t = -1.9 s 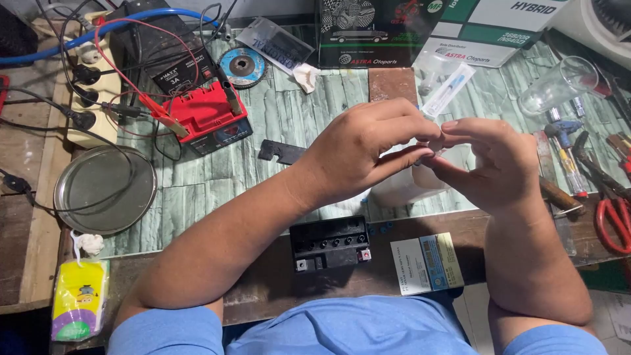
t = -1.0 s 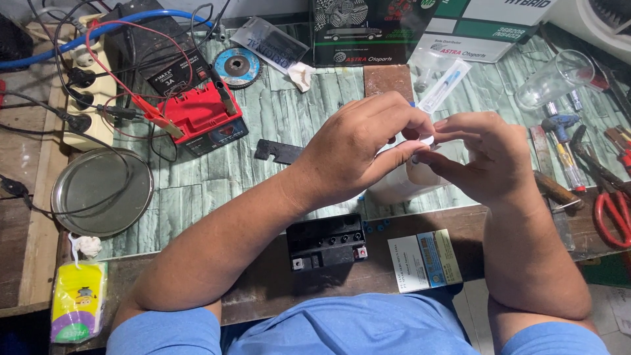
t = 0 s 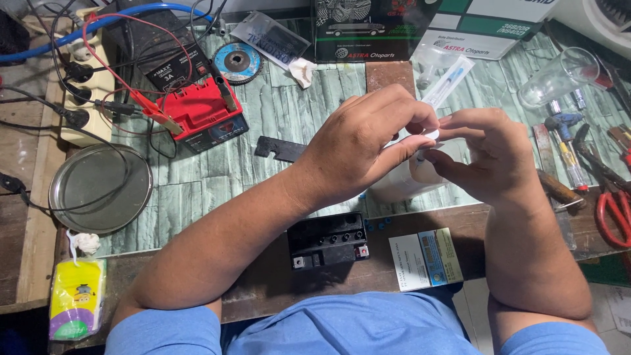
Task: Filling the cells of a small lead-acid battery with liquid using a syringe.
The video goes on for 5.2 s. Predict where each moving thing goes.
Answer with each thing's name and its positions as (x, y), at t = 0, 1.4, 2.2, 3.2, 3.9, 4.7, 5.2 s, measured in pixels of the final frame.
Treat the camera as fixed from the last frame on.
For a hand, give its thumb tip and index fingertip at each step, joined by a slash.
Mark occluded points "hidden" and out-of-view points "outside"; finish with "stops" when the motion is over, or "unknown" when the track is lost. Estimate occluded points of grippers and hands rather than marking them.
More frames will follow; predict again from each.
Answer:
clear plastic syringe with blue needle hub: (425, 147) (425, 146) (425, 146) hidden (385, 258) (376, 243) (385, 242)
left hand: (427, 140)/(431, 130) (434, 140)/(424, 127) (432, 139)/(422, 130) (323, 219)/(298, 207) (322, 221)/(298, 200) stops

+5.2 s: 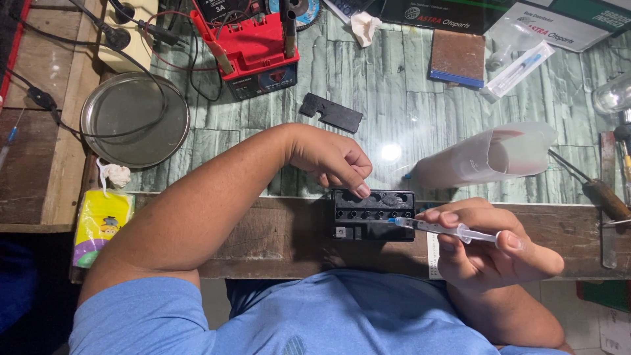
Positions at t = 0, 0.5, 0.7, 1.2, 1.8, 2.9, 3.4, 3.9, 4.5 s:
clear plastic syringe with blue needle hub: (444, 230) (428, 233) (422, 231) (419, 227) (417, 226) (436, 229) (619, 198) (534, 271) (394, 289)
left hand: (365, 196)/(344, 170) (366, 196)/(344, 170) (366, 196)/(344, 170) (367, 195)/(344, 170) (367, 196)/(345, 170) (366, 196)/(345, 171) (379, 195)/(346, 170) (400, 178)/(369, 171) (384, 341)/(388, 345)
right hand: (455, 233)/(510, 244) (438, 236)/(491, 255) (433, 232)/(483, 250) (432, 231)/(476, 243) (433, 232)/(469, 241) (454, 231)/(494, 242) outside (552, 296)/(567, 283) (424, 337)/(415, 329)

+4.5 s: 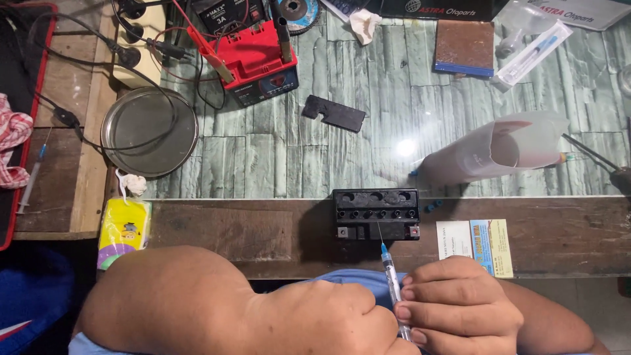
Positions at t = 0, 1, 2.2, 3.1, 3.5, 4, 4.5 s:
clear plastic syringe with blue needle hub: (394, 289) (385, 271) (412, 284) (409, 254) (409, 252) (413, 254) outside
left hand: (385, 341)/(389, 346) (386, 309)/(384, 332) (368, 271)/(368, 251) (361, 153)/(337, 146) (355, 152)/(337, 146) (347, 154)/(334, 150) (485, 166)/(454, 160)
right hand: (424, 337)/(416, 329) (420, 322)/(416, 314) (444, 310)/(442, 303) (418, 265)/(449, 288) (423, 264)/(447, 280) (425, 269)/(455, 288) outside

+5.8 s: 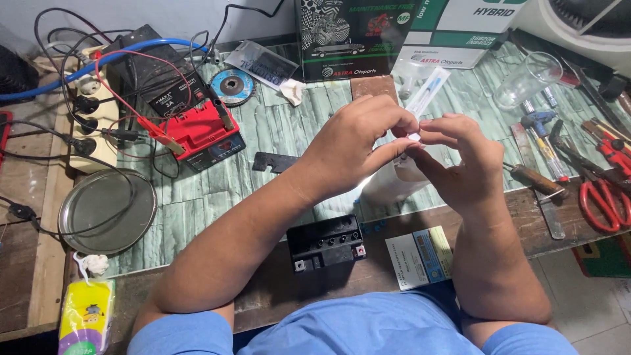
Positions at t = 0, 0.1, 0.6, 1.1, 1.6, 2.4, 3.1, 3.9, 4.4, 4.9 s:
clear plastic syringe with blue needle hub: (409, 148) (408, 148) (409, 148) (408, 147) (409, 147) (428, 136) (464, 129) (425, 181) (394, 222) (363, 227)
left hand: (416, 142)/(413, 134) (416, 141)/(412, 136) (414, 141)/(412, 136) (414, 141)/(412, 136) (414, 140)/(411, 136) (391, 123)/(394, 98) (303, 184)/(306, 188) (321, 198)/(315, 207) stops
right hand: (408, 152)/(426, 126) (408, 152)/(426, 126) (409, 153)/(427, 127) (408, 152)/(428, 125) (408, 155)/(429, 127) (431, 140)/(460, 103) (468, 126)/(493, 108) unknown

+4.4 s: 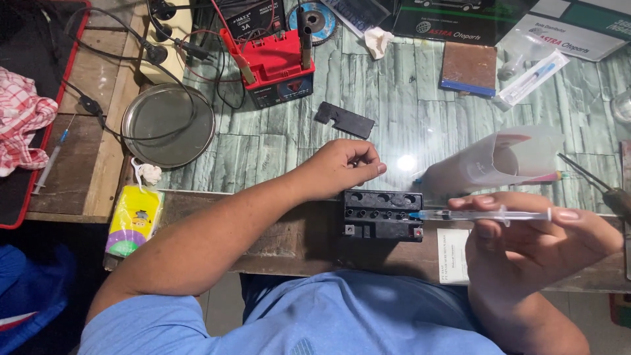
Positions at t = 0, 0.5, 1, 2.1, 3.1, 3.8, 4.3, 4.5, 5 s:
clear plastic syringe with blue needle hub: (478, 215) (438, 211) (431, 214) (424, 215) (422, 213) (427, 213) outside (582, 136) (518, 136)
left hand: (384, 168)/(371, 177) (383, 169)/(374, 177) (383, 170)/(377, 175) (383, 170)/(377, 175) (383, 170)/(378, 175) (382, 168)/(375, 172) (408, 184)/(400, 176) (432, 194)/(424, 179) (506, 145)/(504, 133)
right hand: (489, 216)/(554, 223) (443, 217)/(499, 220) (435, 220)/(487, 215) (431, 224)/(480, 224) (433, 223)/(468, 222) (438, 220)/(477, 218) outside (588, 138)/outside (512, 145)/(536, 124)

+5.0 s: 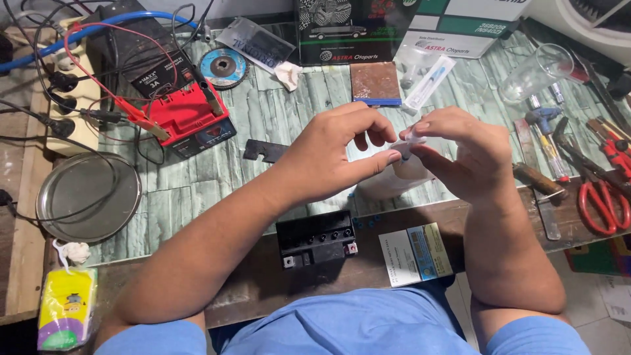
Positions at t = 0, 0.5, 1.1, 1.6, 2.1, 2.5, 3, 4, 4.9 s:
clear plastic syringe with blue needle hub: (407, 146) (405, 150) (402, 152) (401, 152) (400, 151) (400, 151) (399, 151) (461, 125) (400, 213)
left hand: (395, 157)/(392, 147) (400, 159)/(406, 141) (399, 152)/(407, 142) (399, 149)/(405, 141) (398, 149)/(404, 139) (398, 149)/(406, 139) (399, 149)/(406, 139) (340, 227)/(326, 209) (334, 220)/(324, 211)
right hand: (409, 152)/(419, 132) (401, 160)/(416, 135) (400, 161)/(416, 131) (400, 161)/(418, 130) (400, 162)/(417, 129) (399, 161)/(415, 131) (401, 161)/(414, 132) (465, 122)/(517, 96) (414, 216)/(457, 201)

